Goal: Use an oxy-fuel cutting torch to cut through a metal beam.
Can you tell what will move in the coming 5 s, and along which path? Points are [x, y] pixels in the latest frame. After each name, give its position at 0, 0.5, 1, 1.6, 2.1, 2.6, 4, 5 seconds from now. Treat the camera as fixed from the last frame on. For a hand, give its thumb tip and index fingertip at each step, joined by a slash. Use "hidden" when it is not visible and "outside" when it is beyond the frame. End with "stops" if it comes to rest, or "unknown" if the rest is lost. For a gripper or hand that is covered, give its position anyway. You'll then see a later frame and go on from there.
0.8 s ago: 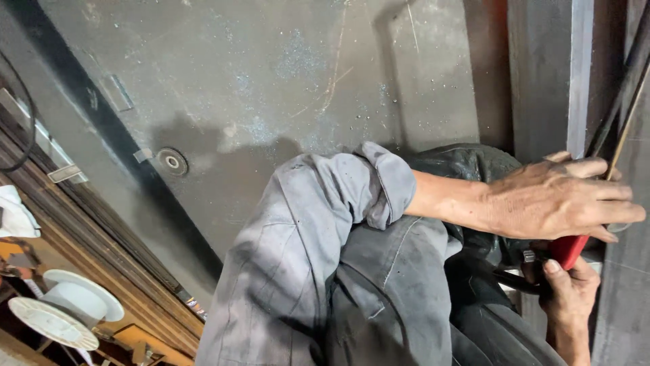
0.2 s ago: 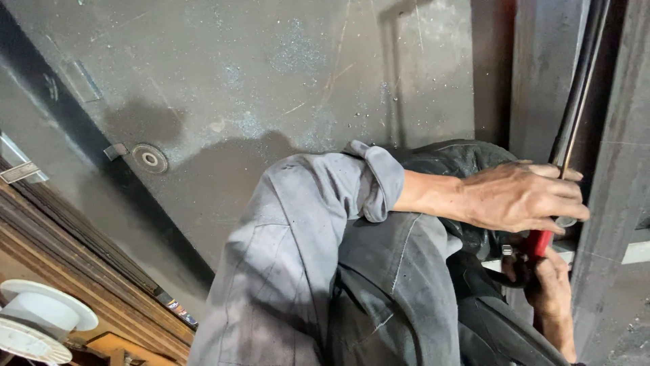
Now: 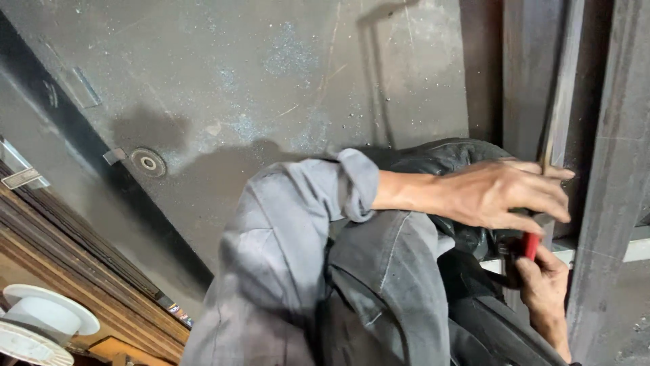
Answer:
red-handled cutting torch: [541, 208] [502, 188] [504, 184] stops
left hand: [537, 240]/[563, 221] [508, 179]/[477, 178] [503, 204]/[482, 203] [505, 203]/[483, 205] [502, 202]/[482, 203] [502, 197]/[483, 203] stops
right hand: [519, 258]/[518, 242] [502, 250]/[518, 238] [499, 242]/[518, 232] stops

